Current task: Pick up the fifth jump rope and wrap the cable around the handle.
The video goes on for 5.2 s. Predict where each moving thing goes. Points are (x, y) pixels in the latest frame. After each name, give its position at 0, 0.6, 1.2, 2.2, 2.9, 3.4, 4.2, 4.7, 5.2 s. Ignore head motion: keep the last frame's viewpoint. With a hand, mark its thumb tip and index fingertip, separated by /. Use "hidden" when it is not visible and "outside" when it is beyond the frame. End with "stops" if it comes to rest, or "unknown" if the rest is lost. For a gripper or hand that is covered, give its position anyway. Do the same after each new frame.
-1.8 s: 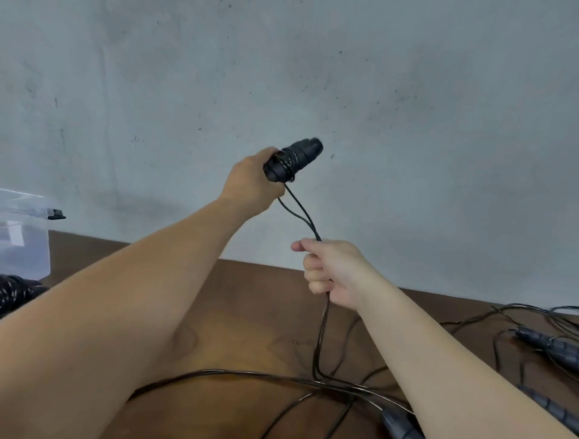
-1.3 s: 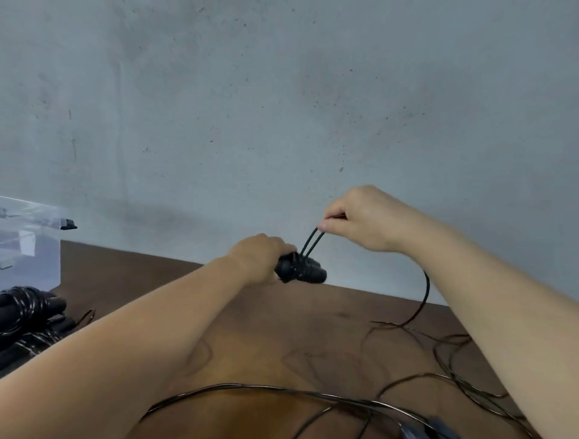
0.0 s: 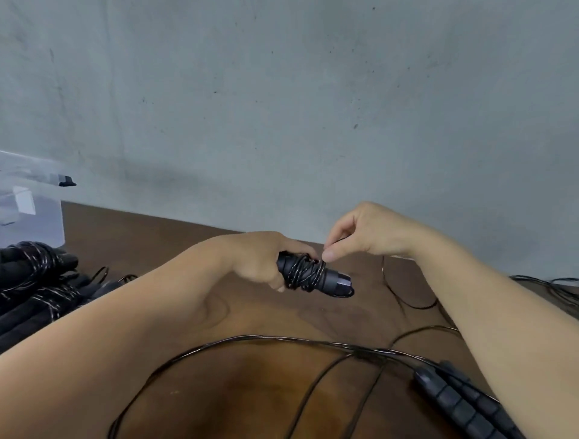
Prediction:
black jump rope with foam handles: (306, 273) (317, 223) (328, 269) (334, 207) (357, 275) (363, 270) (347, 243) (349, 244) (354, 255)
left hand: (285, 288)/(321, 263) (316, 245)/(316, 218) (311, 275)/(323, 255) (349, 221)/(337, 207) (336, 278)/(342, 263) (404, 275)/(377, 267) (360, 223)/(370, 211) (357, 222)/(359, 223) (366, 232)/(367, 234)
right hand: (320, 258)/(325, 253) (330, 240)/(318, 252) (331, 265)/(334, 257) (351, 242)/(341, 252) (370, 262)/(374, 259) (370, 249)/(366, 251) (386, 228)/(367, 246) (387, 229)/(390, 214) (386, 237)/(395, 220)

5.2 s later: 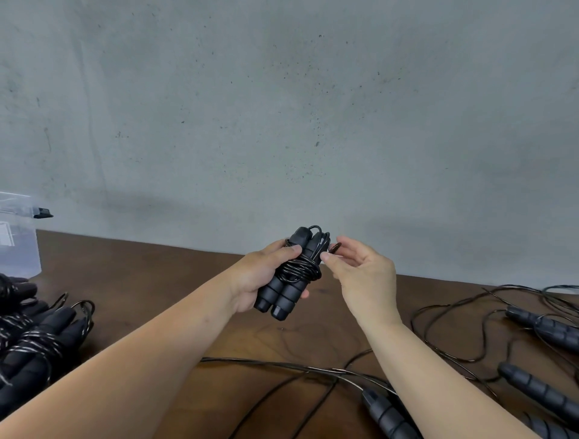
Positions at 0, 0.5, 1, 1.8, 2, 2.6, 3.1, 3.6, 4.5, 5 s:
black jump rope with foam handles: (294, 272) (305, 275) (315, 279) (317, 272) (318, 271) (308, 264) (307, 274) (292, 289) (213, 292) (106, 323)
left hand: (302, 248)/(309, 250) (306, 254)/(310, 262) (319, 259)/(315, 261) (322, 255)/(312, 248) (323, 255)/(311, 246) (317, 262)/(302, 250) (318, 276)/(304, 259) (305, 283)/(293, 266) (217, 265)/(207, 262) (120, 290)/(106, 310)
right hand: (323, 252)/(335, 235) (342, 245)/(345, 244) (352, 242)/(351, 244) (340, 246)/(342, 241) (334, 248)/(343, 244) (329, 257)/(323, 254) (326, 271)/(332, 278) (315, 275)/(324, 283) (228, 278)/(224, 288) (136, 305)/(144, 310)

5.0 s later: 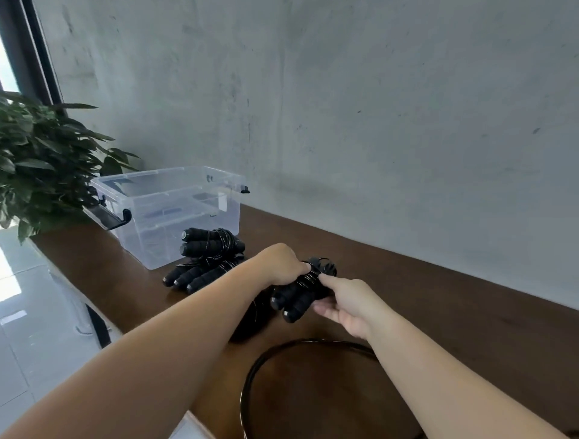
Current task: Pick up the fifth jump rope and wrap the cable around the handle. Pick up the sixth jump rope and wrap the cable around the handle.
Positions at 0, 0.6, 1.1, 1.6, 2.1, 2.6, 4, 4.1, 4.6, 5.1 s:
black jump rope with foam handles: (304, 290) (281, 324) (278, 326) (276, 318) (273, 309) stops
black jump rope with foam handles: (280, 348) (280, 348) (280, 348) (280, 348) (280, 348) outside outside outside outside outside
left hand: (307, 263)/(294, 277) (277, 286)/(268, 296) (273, 292)/(263, 303) (397, 276)/(370, 297) outside outside unknown
right hand: (317, 279)/(319, 285) (296, 304)/(298, 319) (293, 310)/(298, 321) (413, 273)/(415, 291) outside outside outside unknown

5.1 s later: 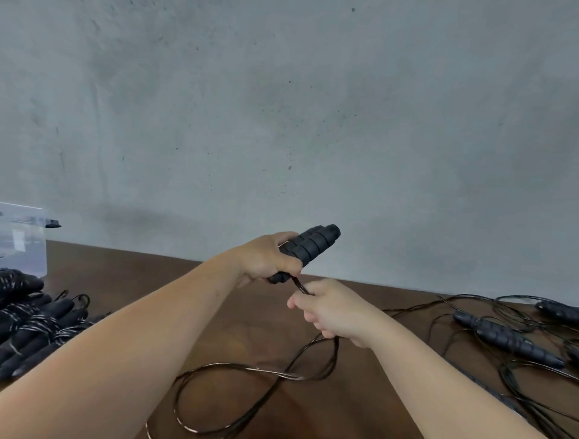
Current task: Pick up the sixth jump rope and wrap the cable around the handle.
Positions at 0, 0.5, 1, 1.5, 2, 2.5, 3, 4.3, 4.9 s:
black jump rope with foam handles: (304, 250) (317, 296) (312, 260) (288, 259) (302, 309) (307, 255) (283, 282) (283, 288) (292, 285)
left hand: (298, 273)/(311, 250) (290, 314)/(313, 288) (296, 283)/(308, 269) (269, 278)/(271, 251) (275, 315)/(287, 298) (290, 279)/(305, 259) (265, 289)/(270, 274) (266, 292)/(278, 268) (265, 310)/(291, 293)
right hand: (295, 297)/(289, 308) (304, 273)/(305, 265) (305, 262)/(304, 262) (284, 289)/(290, 297) (286, 295)/(298, 282) (303, 265)/(305, 267) (294, 287)/(300, 297) (292, 291)/(304, 300) (286, 260)/(281, 265)

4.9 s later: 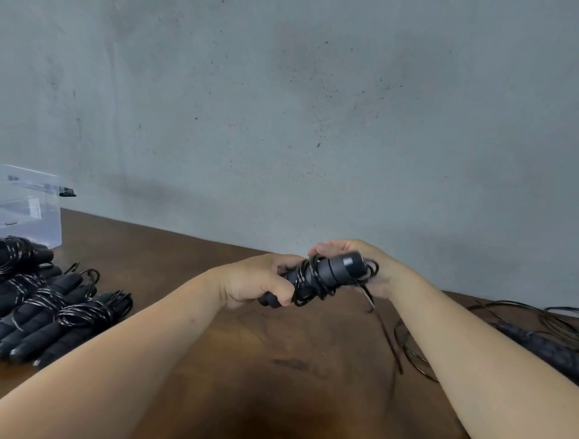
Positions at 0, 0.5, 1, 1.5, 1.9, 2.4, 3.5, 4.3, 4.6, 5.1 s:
black jump rope with foam handles: (315, 277) (297, 241) (307, 280) (318, 271) (316, 247) (311, 261) (330, 288) (332, 272) (329, 277) (319, 289)
left hand: (289, 309)/(317, 289) (295, 264)/(293, 225) (287, 295)/(317, 268) (294, 302)/(330, 284) (304, 279)/(325, 251) (304, 278)/(311, 235) (307, 303)/(338, 299) (315, 287)/(335, 289) (345, 288)/(342, 251) (332, 296)/(328, 269)
right hand: (314, 251)/(308, 256) (300, 279)/(292, 296) (318, 271)/(326, 265) (325, 252)/(325, 258) (337, 252)/(334, 269) (352, 295)/(355, 306) (342, 277)/(339, 278) (344, 254)/(352, 272) (341, 263)/(343, 284) (349, 294)/(342, 291)

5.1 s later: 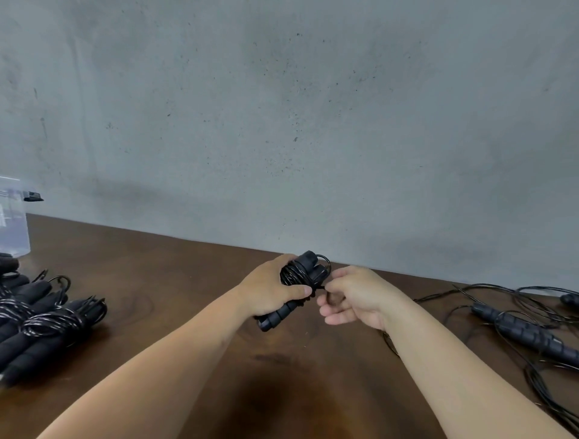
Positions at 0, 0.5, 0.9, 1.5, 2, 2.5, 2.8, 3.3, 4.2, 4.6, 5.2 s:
black jump rope with foam handles: (297, 282) (292, 288) (297, 287) (304, 287) (297, 275) (306, 281) (307, 283) (308, 281) (301, 273) (308, 272) (314, 284)
left hand: (310, 289)/(306, 263) (306, 284)/(296, 274) (314, 283)/(301, 273) (320, 279)/(306, 270) (307, 264)/(298, 264) (321, 267)/(306, 265) (321, 269)/(305, 268) (326, 271)/(304, 262) (316, 282)/(293, 264) (317, 287)/(298, 266) (322, 299)/(302, 277)
right hand: (326, 286)/(320, 284) (322, 258)/(328, 261) (340, 248)/(353, 231) (334, 250)/(334, 254) (344, 241)/(338, 241) (326, 259)/(332, 229) (336, 266)/(333, 251) (354, 271)/(343, 264) (327, 267)/(312, 247) (329, 262)/(323, 263) (339, 287)/(336, 284)

